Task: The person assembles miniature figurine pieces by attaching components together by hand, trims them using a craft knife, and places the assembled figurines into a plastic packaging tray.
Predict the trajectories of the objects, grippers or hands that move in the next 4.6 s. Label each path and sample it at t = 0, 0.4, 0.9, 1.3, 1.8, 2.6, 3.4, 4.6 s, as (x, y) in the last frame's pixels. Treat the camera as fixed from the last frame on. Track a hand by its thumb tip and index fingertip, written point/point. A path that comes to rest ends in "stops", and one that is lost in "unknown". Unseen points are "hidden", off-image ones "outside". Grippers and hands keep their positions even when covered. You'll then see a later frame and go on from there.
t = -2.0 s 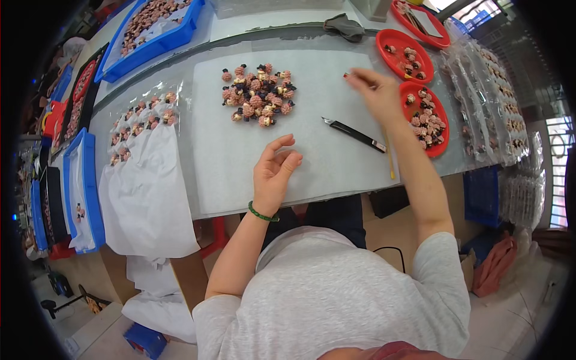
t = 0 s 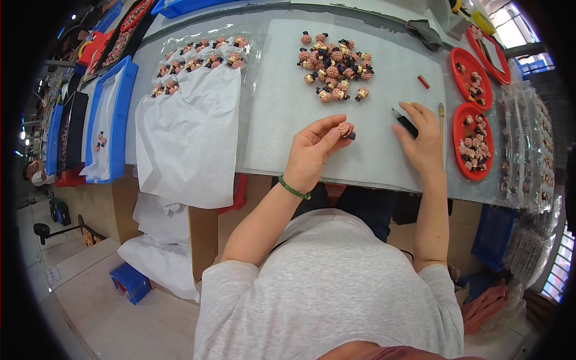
black craft knife: (406, 124) (424, 131) (424, 131) (424, 131) (424, 131) (421, 112) (411, 142) (410, 138)
pink and black figurine: (346, 130) (340, 132) (328, 133) (333, 133) (337, 138) (339, 137) (344, 136) (346, 137)
pink and black figurine: (362, 94) (365, 93) (346, 135) (350, 133) (355, 139) (359, 135) stops
left hand: (337, 129)/(344, 118) (331, 123)/(344, 116) (346, 123)/(349, 125) (349, 138)/(351, 121) (356, 149)/(355, 128) (358, 144)/(356, 128) (360, 138)/(361, 123) (362, 140)/(363, 125)
right hand: (395, 123)/(401, 107) (368, 98)/(371, 84) (351, 142)/(352, 118) (361, 143)/(362, 122) (364, 144)/(363, 127) (409, 131)/(410, 116) (389, 135)/(389, 123) (377, 141)/(381, 130)

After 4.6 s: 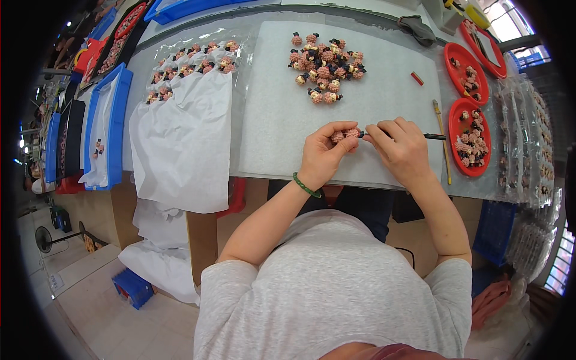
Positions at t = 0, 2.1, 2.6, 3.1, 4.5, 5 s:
black craft knife: (403, 136) (402, 137) (427, 132) stops
pink and black figurine: (338, 137) (338, 137) (337, 137) (336, 136) (175, 90) hidden
pink and black figurine: (354, 134) (355, 134) (354, 133) (353, 132) (186, 85) hidden
left hand: (355, 139)/(355, 124) (356, 139)/(356, 126) (356, 139)/(356, 123) (353, 138)/(355, 123) (191, 82)/(181, 75) (204, 84)/(176, 78)
right hand: (370, 140)/(374, 129) (371, 140)/(374, 131) (397, 122)/(402, 113) (364, 136)/(362, 126) (348, 139)/(349, 139) (345, 140)/(346, 141)

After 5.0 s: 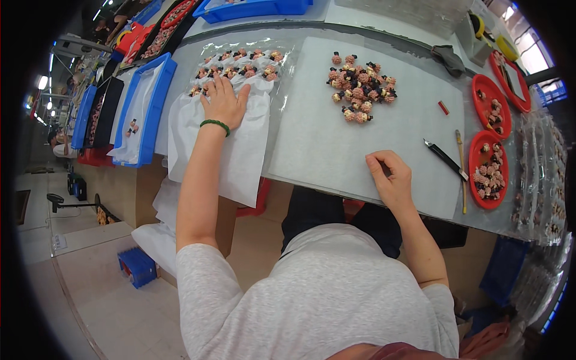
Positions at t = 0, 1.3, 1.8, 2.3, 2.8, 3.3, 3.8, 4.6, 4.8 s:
pink and black figurine: hidden (378, 157) (359, 138) (316, 137) (341, 141) (346, 146) (355, 138) (241, 86) (241, 87)
pink and black figurine: hidden hidden (350, 113) (351, 116) (363, 138) (363, 146) (363, 152) hidden hidden
left hand: (247, 87)/(221, 77) (372, 160)/(375, 146) (349, 131)/(357, 124) (332, 131)/(334, 122) (356, 141)/(358, 128) (361, 155)/(362, 130) (356, 142)/(357, 125) (251, 89)/(244, 78) (254, 89)/(241, 77)
right hand: (371, 159)/(372, 160) (379, 163)/(380, 152) (375, 148)/(379, 133) (348, 124)/(351, 112) (371, 146)/(368, 135) (372, 156)/(379, 137) (369, 149)/(368, 142) (362, 154)/(360, 154) (362, 155)/(359, 155)

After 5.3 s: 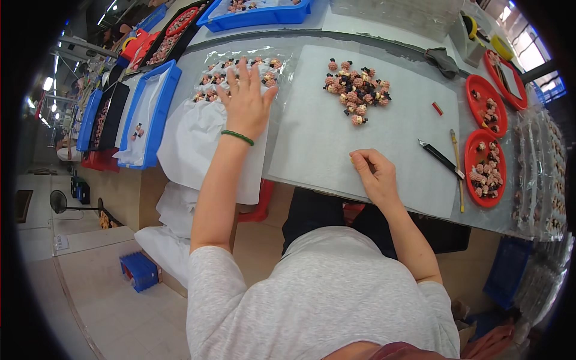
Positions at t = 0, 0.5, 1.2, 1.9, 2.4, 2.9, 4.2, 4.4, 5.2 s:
pile of pink and black figurines: (356, 90) (361, 93) (376, 110) (367, 111) stops
pink and black figurine: hidden hidden hidden (365, 144) (361, 150) (344, 144) (345, 149) (348, 150) (343, 152)
left hand: (272, 90)/(252, 68) (358, 73)/(351, 66) (356, 112)/(349, 96) (361, 135)/(365, 130) (356, 148)/(363, 134) (340, 138)/(348, 131) (360, 156)/(363, 138) (360, 157)/(365, 141) (360, 152)/(361, 145)
right hand: (355, 157)/(354, 156) (352, 159)/(351, 156) (363, 156)/(364, 150) (373, 142)/(369, 130) (369, 161)/(373, 150) (375, 154)/(375, 140) (371, 166)/(380, 148) (372, 167)/(380, 149) (374, 167)/(376, 147)

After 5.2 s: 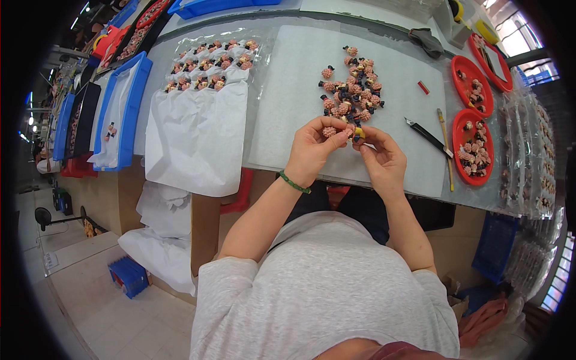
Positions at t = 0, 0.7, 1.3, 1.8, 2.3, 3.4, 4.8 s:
pink and black figurine: (329, 132) (338, 133) (340, 138) (228, 73) hidden (237, 84) (237, 84)
pink and black figurine: hidden hidden hidden hidden (351, 127) (348, 132) (315, 127)
left hand: (347, 132)/(346, 125) (348, 132)/(352, 120) (350, 143)/(349, 120) (243, 79)/(236, 67) (270, 82)/(242, 59) (345, 131)/(350, 117) (326, 119)/(331, 116)
right hand: (361, 147)/(362, 127) (362, 147)/(367, 134) (355, 134)/(353, 131) (343, 144)/(339, 146) (342, 145)/(339, 146) (353, 143)/(357, 133) (343, 152)/(342, 137)

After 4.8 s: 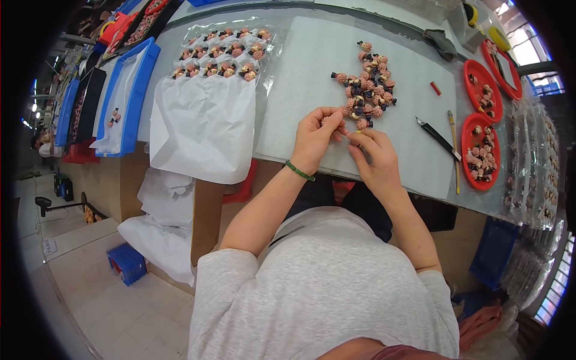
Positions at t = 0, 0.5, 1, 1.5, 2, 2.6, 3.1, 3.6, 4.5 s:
pink and black figurine: (326, 121) (337, 135) (337, 133) (342, 130) (345, 140) (165, 86) hidden hidden (170, 91)
left hand: (338, 113)/(342, 111) (357, 135)/(362, 128) (356, 138)/(359, 127) (347, 132)/(352, 116) (355, 149)/(359, 125) (171, 87)/(167, 79) (187, 85)/(171, 81) (188, 75)/(172, 69) (249, 67)/(247, 63)
right hand: (353, 148)/(353, 133) (362, 143)/(377, 125) (362, 150)/(368, 133) (369, 146)/(373, 134) (362, 135)/(356, 132) (357, 136)/(348, 137) (356, 139)/(347, 140) (356, 140)/(346, 140) (353, 142)/(345, 140)

